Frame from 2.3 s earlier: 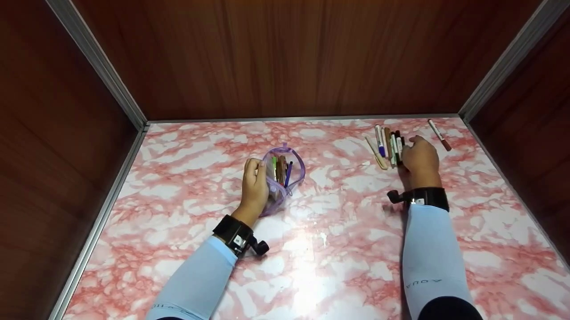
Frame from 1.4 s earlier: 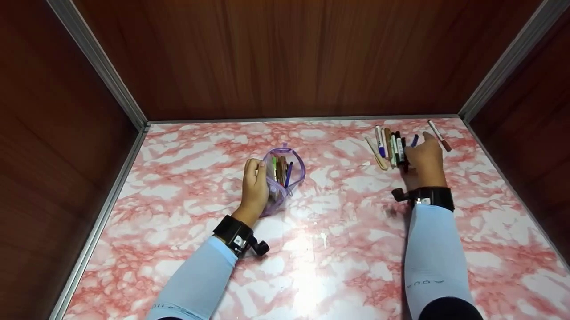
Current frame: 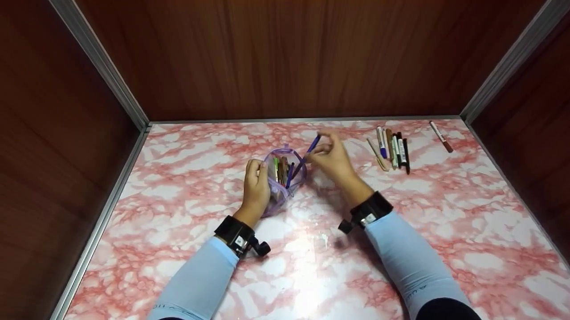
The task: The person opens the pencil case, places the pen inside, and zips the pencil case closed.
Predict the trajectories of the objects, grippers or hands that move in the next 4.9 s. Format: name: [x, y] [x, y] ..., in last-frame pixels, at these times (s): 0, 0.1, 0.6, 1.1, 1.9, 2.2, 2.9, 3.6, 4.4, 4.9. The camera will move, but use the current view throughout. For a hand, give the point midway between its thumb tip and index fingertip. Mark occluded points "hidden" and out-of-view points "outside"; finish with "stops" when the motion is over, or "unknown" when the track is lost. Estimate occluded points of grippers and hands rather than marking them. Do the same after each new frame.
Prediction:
blue pen: [305, 156] [302, 160] [286, 170] hidden hidden hidden hidden hidden hidden hidden
thin black pen: [407, 156] [407, 156] [407, 156] [407, 156] [407, 156] [407, 156] [407, 156] [410, 160] [402, 140] [365, 139]
right hand: [318, 142] [311, 147] [295, 158] [301, 161] [373, 137] [396, 135] [405, 151] [408, 157] [408, 125] [375, 121]

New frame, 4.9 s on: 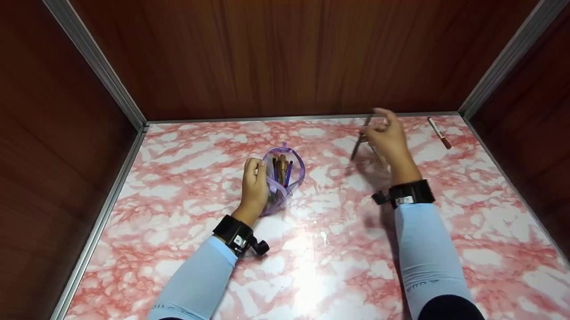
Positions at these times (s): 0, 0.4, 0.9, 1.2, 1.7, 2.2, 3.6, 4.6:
thin black pen: [361, 137] [323, 142] [294, 164] [287, 171] hidden hidden hidden hidden
right hand: [373, 118] [336, 127] [304, 151] [296, 160] [306, 156] [343, 139] [403, 143] [413, 123]

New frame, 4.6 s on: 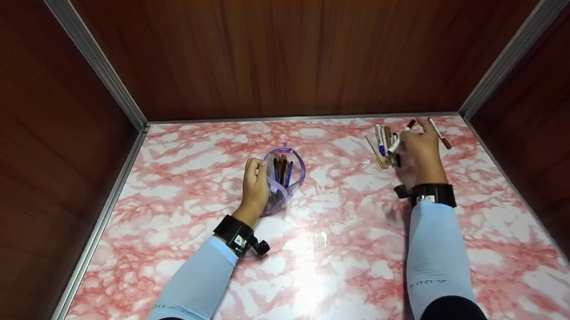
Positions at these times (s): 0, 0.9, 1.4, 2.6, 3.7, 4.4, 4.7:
white marker with black cap: [401, 138] [323, 146] [293, 164] [282, 173] stops
right hand: [413, 123] [336, 133] [307, 152] [350, 137] [394, 140] [398, 143] [401, 143]

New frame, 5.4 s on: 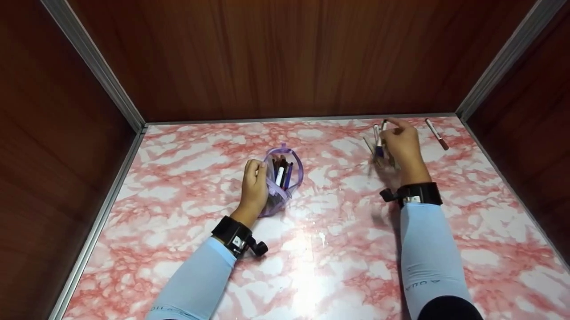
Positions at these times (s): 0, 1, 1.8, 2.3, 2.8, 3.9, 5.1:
black and white pen: [381, 139] [309, 155] [289, 177] [293, 180] stops
right hand: [390, 122] [325, 138] [300, 163] [322, 153] [365, 139] [397, 142] [400, 140]

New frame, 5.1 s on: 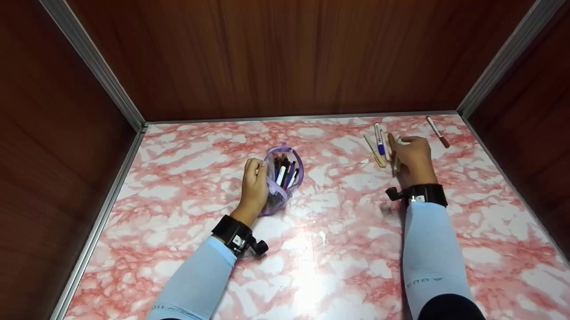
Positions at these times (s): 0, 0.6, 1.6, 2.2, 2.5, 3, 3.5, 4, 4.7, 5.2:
pale green pen: [397, 155] [389, 149] [331, 149] [297, 165] [289, 174] stops
right hand: [401, 138] [399, 126] [348, 132] [315, 149] [300, 158] [309, 158] [349, 136] [386, 133] [400, 135] [401, 137]

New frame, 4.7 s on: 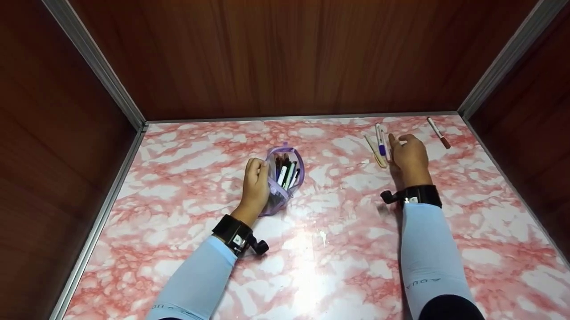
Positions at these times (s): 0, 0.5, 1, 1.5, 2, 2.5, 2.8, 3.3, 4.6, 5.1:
brown wooden pen: [393, 145] [394, 145] [397, 147] [398, 147] [400, 145] [372, 131] [342, 139] [304, 155] [283, 169] [283, 169]
right hand: [401, 135] [402, 137] [402, 141] [403, 137] [407, 127] [384, 117] [356, 126] [319, 142] [314, 154] [361, 139]

